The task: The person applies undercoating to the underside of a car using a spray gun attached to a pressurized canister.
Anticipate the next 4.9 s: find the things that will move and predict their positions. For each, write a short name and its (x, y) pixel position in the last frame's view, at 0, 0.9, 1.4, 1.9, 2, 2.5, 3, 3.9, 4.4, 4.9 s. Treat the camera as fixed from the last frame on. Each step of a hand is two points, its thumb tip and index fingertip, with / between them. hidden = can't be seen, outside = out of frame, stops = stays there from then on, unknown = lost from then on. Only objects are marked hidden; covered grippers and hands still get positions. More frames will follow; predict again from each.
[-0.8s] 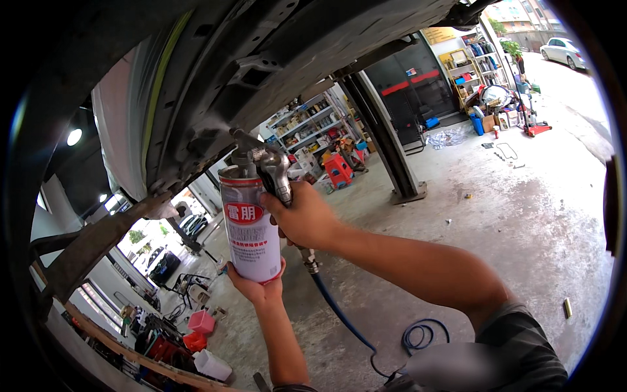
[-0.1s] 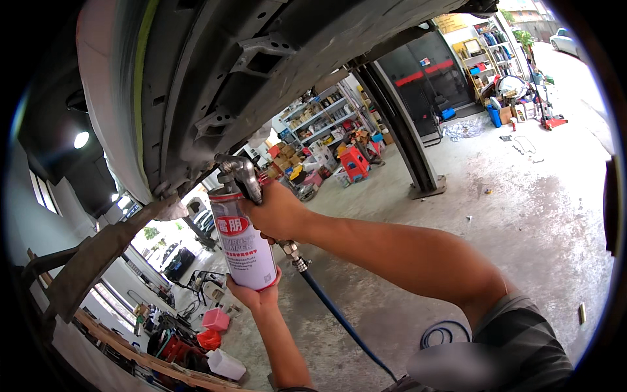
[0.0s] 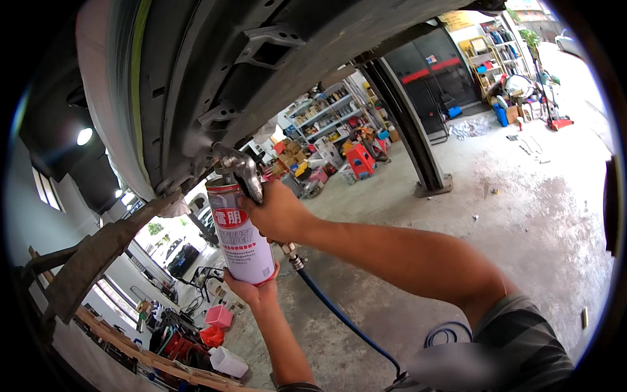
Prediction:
spray gun with red and white undercoating canister: (238, 220) (218, 222) (309, 251) (491, 296) (508, 293) (552, 238) (546, 154) (479, 151) (420, 149) (354, 144)
left hand: (226, 270)/(239, 251) (210, 250)/(219, 238) (289, 259)/(302, 251) (472, 292)/(487, 297) (484, 289)/(499, 293) (531, 233)/(543, 236) (521, 165)/(528, 164) (470, 176)/(468, 174) (415, 166)/(412, 167) (350, 159)/(348, 162)
right hand: (242, 204)/(252, 213) (219, 212)/(225, 219) (320, 269)/(318, 260) (477, 322)/(481, 315) (494, 317)/(497, 313) (562, 252)/(562, 247) (566, 162)/(563, 156) (497, 138)/(494, 140) (437, 139)/(434, 140) (366, 132)/(365, 136)

